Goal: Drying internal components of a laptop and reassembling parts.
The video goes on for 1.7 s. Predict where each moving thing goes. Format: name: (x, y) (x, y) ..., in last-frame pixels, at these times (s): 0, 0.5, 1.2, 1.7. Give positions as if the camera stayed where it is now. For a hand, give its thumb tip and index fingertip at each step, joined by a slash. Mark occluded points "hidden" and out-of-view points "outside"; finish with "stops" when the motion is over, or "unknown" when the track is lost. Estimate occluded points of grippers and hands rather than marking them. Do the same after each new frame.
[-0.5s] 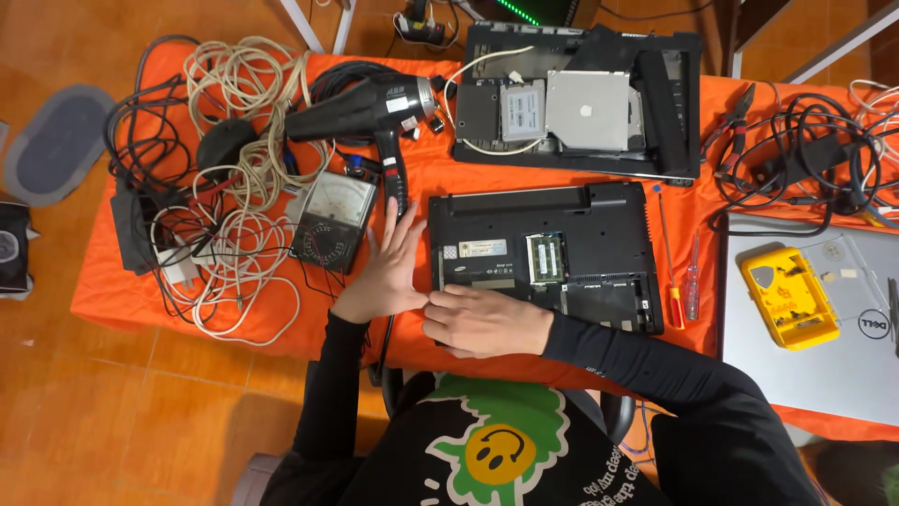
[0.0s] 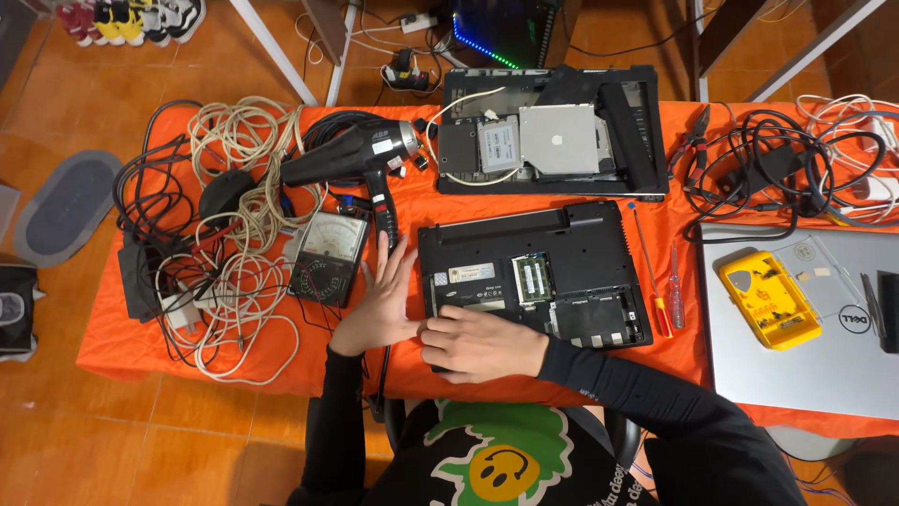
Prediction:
black Samsung laptop with open bottom panel: (534, 281) (536, 286) (534, 273) (523, 263)
left hand: (437, 330)/(414, 252) (432, 295)/(421, 259) (445, 190)/(451, 180) (420, 183)/(436, 180)
right hand: (447, 382)/(438, 355) (560, 235)/(566, 219) (597, 206)/(597, 199) (597, 193)/(596, 185)

